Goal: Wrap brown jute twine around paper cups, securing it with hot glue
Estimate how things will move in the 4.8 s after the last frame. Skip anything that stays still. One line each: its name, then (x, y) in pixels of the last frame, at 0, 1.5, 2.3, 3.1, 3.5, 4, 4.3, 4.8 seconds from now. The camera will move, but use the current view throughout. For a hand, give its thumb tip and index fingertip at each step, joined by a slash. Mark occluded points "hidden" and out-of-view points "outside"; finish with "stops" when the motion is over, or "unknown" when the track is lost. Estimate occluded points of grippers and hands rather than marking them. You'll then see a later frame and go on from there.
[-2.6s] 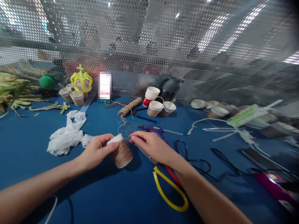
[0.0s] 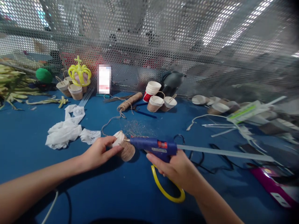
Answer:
blue hot glue gun: (156, 148) (154, 155) hidden (154, 156) (159, 148) (159, 151) (158, 152) (159, 145)
left hand: (121, 146)/(116, 152) (122, 149)/(123, 140) stops
right hand: (147, 154)/(155, 163) (146, 161)/(143, 158) unknown

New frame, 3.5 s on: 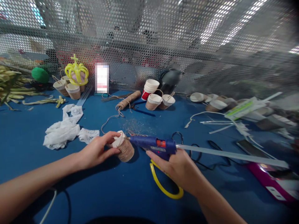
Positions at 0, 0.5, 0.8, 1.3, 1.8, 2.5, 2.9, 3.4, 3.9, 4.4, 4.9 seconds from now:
blue hot glue gun: (156, 146) (157, 149) (156, 150) (157, 143) (157, 144) (157, 144) (155, 151) (152, 153) (157, 143) (164, 121) (155, 123)
right hand: (160, 154)/(143, 152) (152, 154)/(145, 158) (149, 157)/(152, 164) (153, 152)/(146, 148) (157, 152)/(147, 151) (153, 154)/(147, 151) (150, 160)/(146, 161) (148, 162)/(140, 160) (151, 150)/(146, 150) (159, 126)/(161, 134) (151, 120)/(154, 127)

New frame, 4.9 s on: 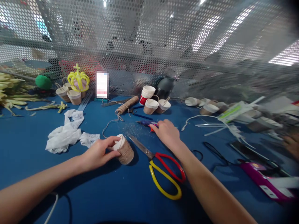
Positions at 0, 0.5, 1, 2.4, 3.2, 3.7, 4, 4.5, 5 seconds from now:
twine-wrapped paper cup: (124, 150) (127, 158) (125, 157) (124, 154) (124, 147) (122, 140) (121, 144) (125, 162) (125, 159)
brown jute twine strand: (107, 125) (112, 133) (125, 125) (134, 122) (119, 122) (117, 122) (117, 122) (126, 130) (129, 128)
left hand: (119, 151)/(122, 142) (123, 163)/(128, 158) (121, 159)/(125, 153) (117, 149)/(121, 141) (116, 147)/(117, 139) (121, 152)/(120, 141) (121, 150)/(121, 142) (122, 162)/(123, 159) (122, 159)/(124, 156)
right hand: (149, 124)/(152, 130) (120, 142)/(123, 141) (128, 128)/(126, 133) (133, 127)/(134, 134) (130, 127)/(125, 138) (124, 150)/(126, 132) (123, 153)/(124, 136) (127, 142)/(127, 143) (129, 139)/(130, 143)

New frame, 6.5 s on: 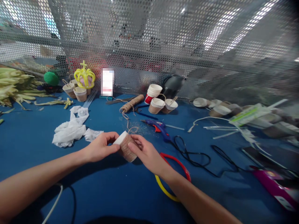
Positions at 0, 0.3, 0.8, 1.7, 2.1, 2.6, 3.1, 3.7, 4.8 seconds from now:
blue hot glue gun: (159, 128) (159, 128) (159, 128) (158, 126) (159, 124) (158, 149) (157, 151) (155, 153) (149, 161)
left hand: (121, 147)/(120, 148) (121, 148)/(120, 148) (119, 148)/(120, 149) (123, 157)/(127, 154) (124, 152)/(125, 154) (123, 148)/(123, 149) (123, 149)/(124, 149) (123, 150)/(126, 141) (124, 152)/(126, 141)
right hand: (129, 143)/(127, 136) (128, 145)/(128, 136) (127, 146)/(127, 137) (160, 125)/(161, 127) (162, 131)/(161, 128) (150, 155)/(149, 160) unknown

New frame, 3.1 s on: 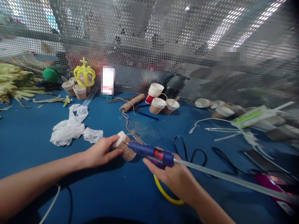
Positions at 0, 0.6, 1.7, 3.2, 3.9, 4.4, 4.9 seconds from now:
blue hot glue gun: (157, 153) (155, 155) (149, 163) (154, 157) (148, 164) (154, 155) (147, 164)
left hand: (122, 150)/(123, 149) (122, 151)/(125, 141) stops

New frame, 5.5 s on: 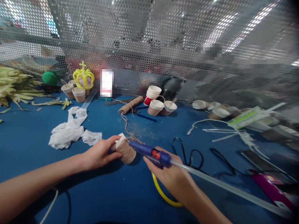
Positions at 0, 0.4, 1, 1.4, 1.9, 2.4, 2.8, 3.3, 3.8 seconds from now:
twine-wrapped paper cup: (125, 149) (125, 149) (125, 149) (124, 149) (124, 149) (123, 154) (123, 159) (124, 162) (126, 166)
blue hot glue gun: (153, 154) (154, 155) (174, 137) (159, 125) (157, 131) stops
brown jute twine strand: (126, 128) (126, 128) (126, 128) (126, 128) (126, 128) (135, 134) (133, 135) (133, 136) (130, 132)
right hand: (147, 156)/(150, 161) (148, 156)/(147, 159) (161, 143)/(160, 145) (156, 125)/(159, 132) (138, 132)/(136, 130) (137, 141)/(141, 148) (137, 141)/(140, 148) (134, 144)/(138, 151) (133, 145)/(128, 142)

